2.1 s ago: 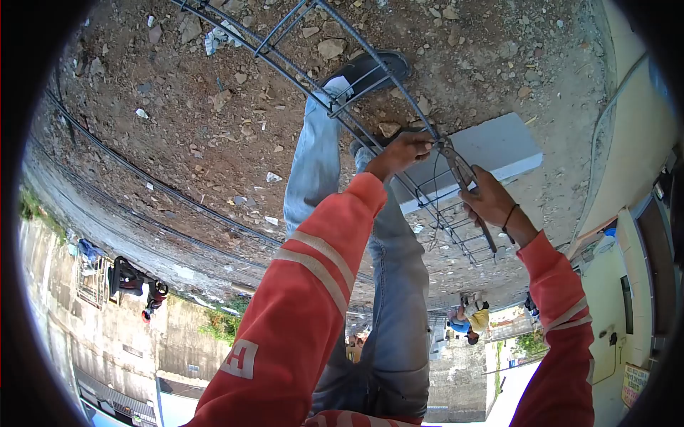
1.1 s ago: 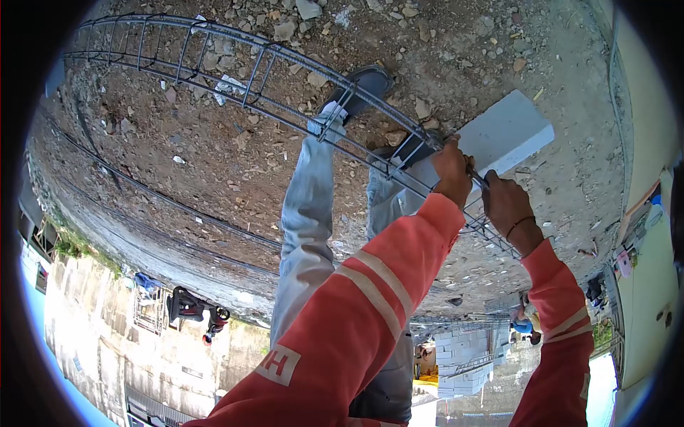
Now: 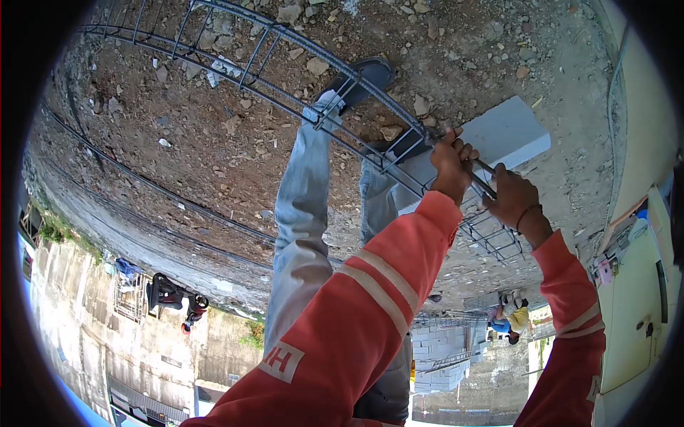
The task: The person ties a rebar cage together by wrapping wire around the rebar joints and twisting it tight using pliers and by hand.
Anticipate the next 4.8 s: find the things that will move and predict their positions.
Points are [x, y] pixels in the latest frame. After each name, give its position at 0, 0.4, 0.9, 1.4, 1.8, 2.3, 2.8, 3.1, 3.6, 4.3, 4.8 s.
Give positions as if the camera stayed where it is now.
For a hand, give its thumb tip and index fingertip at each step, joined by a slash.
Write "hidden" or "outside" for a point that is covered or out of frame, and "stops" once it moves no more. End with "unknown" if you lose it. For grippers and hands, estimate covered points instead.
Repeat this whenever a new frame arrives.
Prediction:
metal tying pliers: [478, 173] [477, 163] [489, 149] [475, 153] [486, 161] [472, 153] [473, 153] [469, 153] [456, 237] [344, 286] [373, 199]
thin tie wire: hidden hidden [483, 124] hidden hidden hidden hidden hidden hidden [287, 88] [133, 198]
left hand: [450, 125]/[460, 129] [450, 125]/[459, 132] [440, 120]/[453, 117] [457, 134]/[458, 145] [490, 101]/[463, 90] [432, 165]/[433, 171] [427, 168]/[432, 167] [416, 192]/[422, 191] [410, 200]/[420, 179] [284, 86]/[259, 102] [107, 188]/[115, 186]
right hand: [486, 199]/[493, 188] [491, 186]/[507, 179] [516, 153]/[513, 135] [499, 183]/[519, 181] [497, 200]/[507, 180] [501, 166]/[513, 177] [509, 189]/[506, 158] [496, 173]/[503, 162] [464, 283]/[449, 274] [367, 313]/[385, 305] [331, 219]/[330, 220]

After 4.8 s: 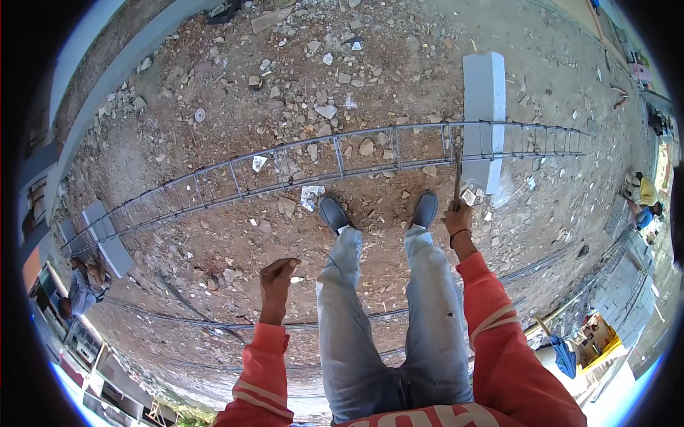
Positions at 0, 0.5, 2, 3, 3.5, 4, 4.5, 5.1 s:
metal tying pliers: [457, 176] [472, 146] stops
thin tie wire: [318, 259] [365, 220] [423, 143] [391, 173] [398, 167] [399, 172] [405, 163] [402, 169]
left hand: [294, 261]/[298, 262] [361, 210]/[367, 211] [438, 132]/[432, 126] [378, 169]/[381, 156] [397, 163]/[394, 158] [403, 169]/[402, 164] stops
right hand: [448, 208]/[448, 209] [439, 204]/[455, 179] [422, 157]/[415, 152] [403, 187]/[400, 183] [397, 171]/[394, 172] [397, 176]/[394, 176] [411, 156]/[416, 150] [423, 187]/[420, 183]

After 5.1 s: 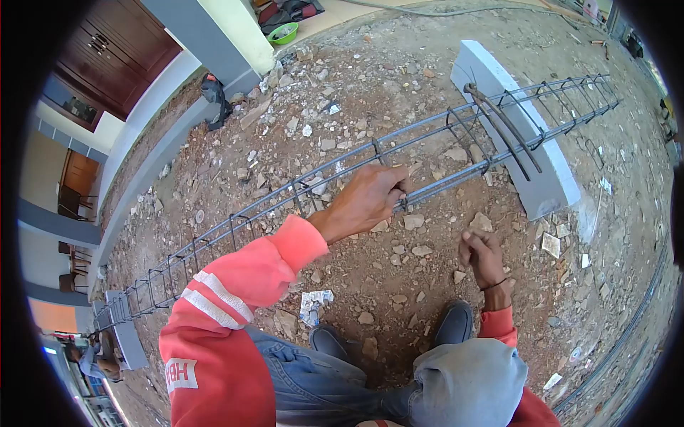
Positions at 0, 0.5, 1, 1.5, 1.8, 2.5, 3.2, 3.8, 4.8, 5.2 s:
metal tying pliers: [502, 126] [502, 126] [502, 126] [502, 126] [502, 126] [502, 126] [502, 126] [497, 120] [478, 206] [462, 211]
thin tie wire: [411, 203] [417, 198] [416, 197] [411, 202] [411, 206] [396, 239] [440, 197] hidden [412, 231] [413, 228]
left hand: [397, 191]/[404, 185] [395, 190]/[402, 186] [394, 190]/[402, 185] [399, 197]/[405, 191] [400, 205]/[413, 183] [392, 220]/[412, 191] [419, 211]/[434, 178] [390, 174]/[371, 176] [407, 181]/[408, 197] [406, 181]/[407, 200]
right hand: [468, 232]/[460, 230] [442, 203]/[434, 189] [437, 204]/[429, 185] [421, 210]/[418, 193] [426, 216]/[429, 207] [393, 258]/[392, 260] [452, 194]/[445, 202] [513, 151]/[517, 142] [470, 223]/[463, 212] [472, 229]/[465, 218]

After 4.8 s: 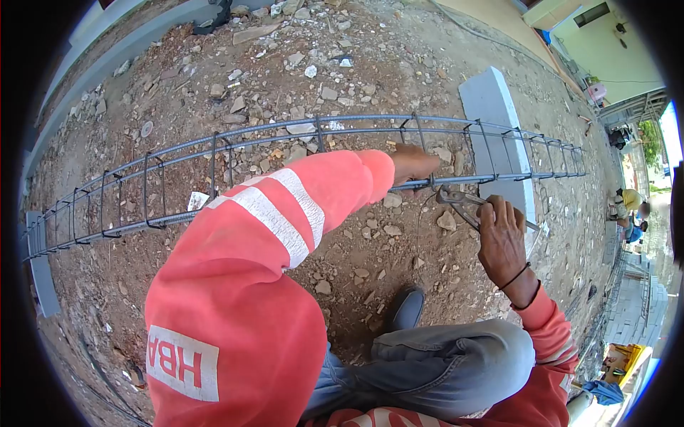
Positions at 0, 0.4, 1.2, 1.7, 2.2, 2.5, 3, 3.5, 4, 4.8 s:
metal tying pliers: [476, 210] [457, 208] [439, 223] [437, 224] [442, 224] [452, 215] [468, 211] [486, 191] [480, 173] [464, 227]
thin tie wire: [420, 213] [422, 211] [406, 220] [422, 197] [416, 208] [424, 204] [424, 199] [425, 187] [384, 203] [440, 188]
right hand: [489, 225]/[487, 214] [483, 229]/[480, 218] [446, 249]/[450, 237] [444, 252]/[451, 234] [443, 264]/[445, 244] [469, 246]/[470, 221] [476, 240]/[478, 211] [502, 220]/[499, 199] [518, 153]/[501, 136] [467, 264]/[480, 248]

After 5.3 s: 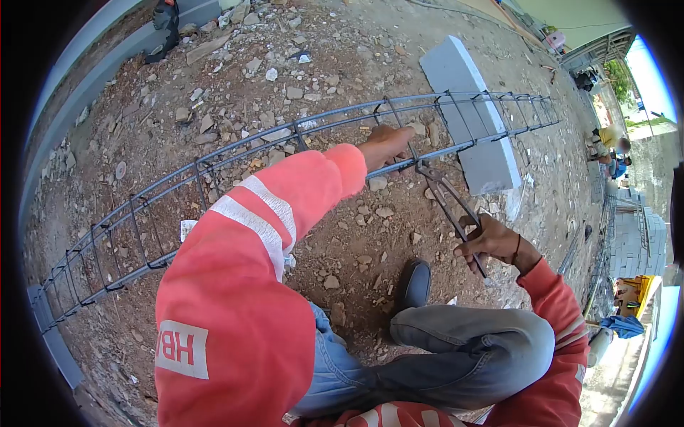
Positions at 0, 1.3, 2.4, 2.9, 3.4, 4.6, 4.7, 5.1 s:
metal tying pliers: [450, 206] [449, 201] [409, 226] [358, 248] [374, 180] [386, 256] [378, 271] [391, 282]
thin tie wire: [430, 168] [465, 186] hidden hidden hidden [188, 37] [193, 48] [257, 57]
left hand: [412, 133]/[398, 147] [412, 132]/[398, 140] [424, 178]/[415, 149] [367, 239]/[365, 216] [287, 149]/[282, 185] outside outside outside
right hand: [459, 252]/[459, 241] [460, 236]/[475, 246] [450, 276]/[407, 289] [424, 287]/[393, 323] [387, 242]/[374, 243] [400, 283]/[411, 271] [391, 285]/[402, 268] [308, 144]/[266, 140]

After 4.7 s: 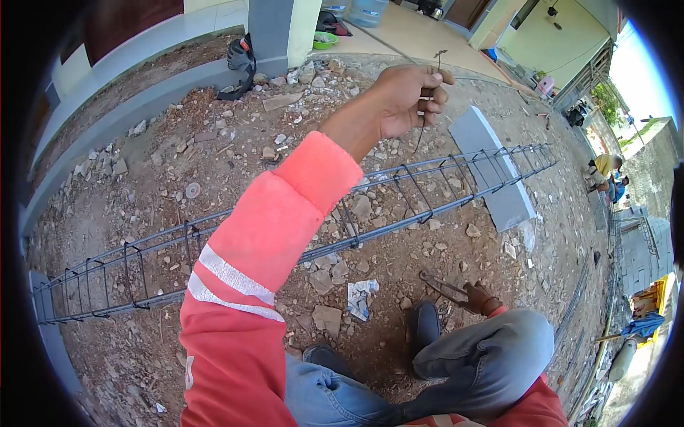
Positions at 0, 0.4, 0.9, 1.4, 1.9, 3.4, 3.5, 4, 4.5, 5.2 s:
metal tying pliers: [444, 288] [464, 286] stops
thin tie wire: [427, 107] [460, 124] [454, 168] [489, 238] [461, 219] [424, 222] [424, 224] [424, 217] [430, 217] [441, 215]
left hand: [440, 77]/[450, 85] [459, 86]/[469, 91] [458, 138]/[461, 147] [475, 256]/[487, 253] [467, 206]/[466, 206] [414, 178]/[410, 192] [416, 181]/[410, 195] [420, 206]/[412, 211] [430, 207]/[426, 205] [441, 207]/[439, 200]
right hand: [457, 296]/[463, 282] [473, 165]/[455, 161] [460, 208]/[454, 213] [498, 218]/[494, 214] [457, 233]/[459, 232] [434, 239]/[430, 238] [434, 237]/[430, 237] [431, 219]/[429, 223] [428, 228]/[423, 229] [448, 227]/[446, 225]

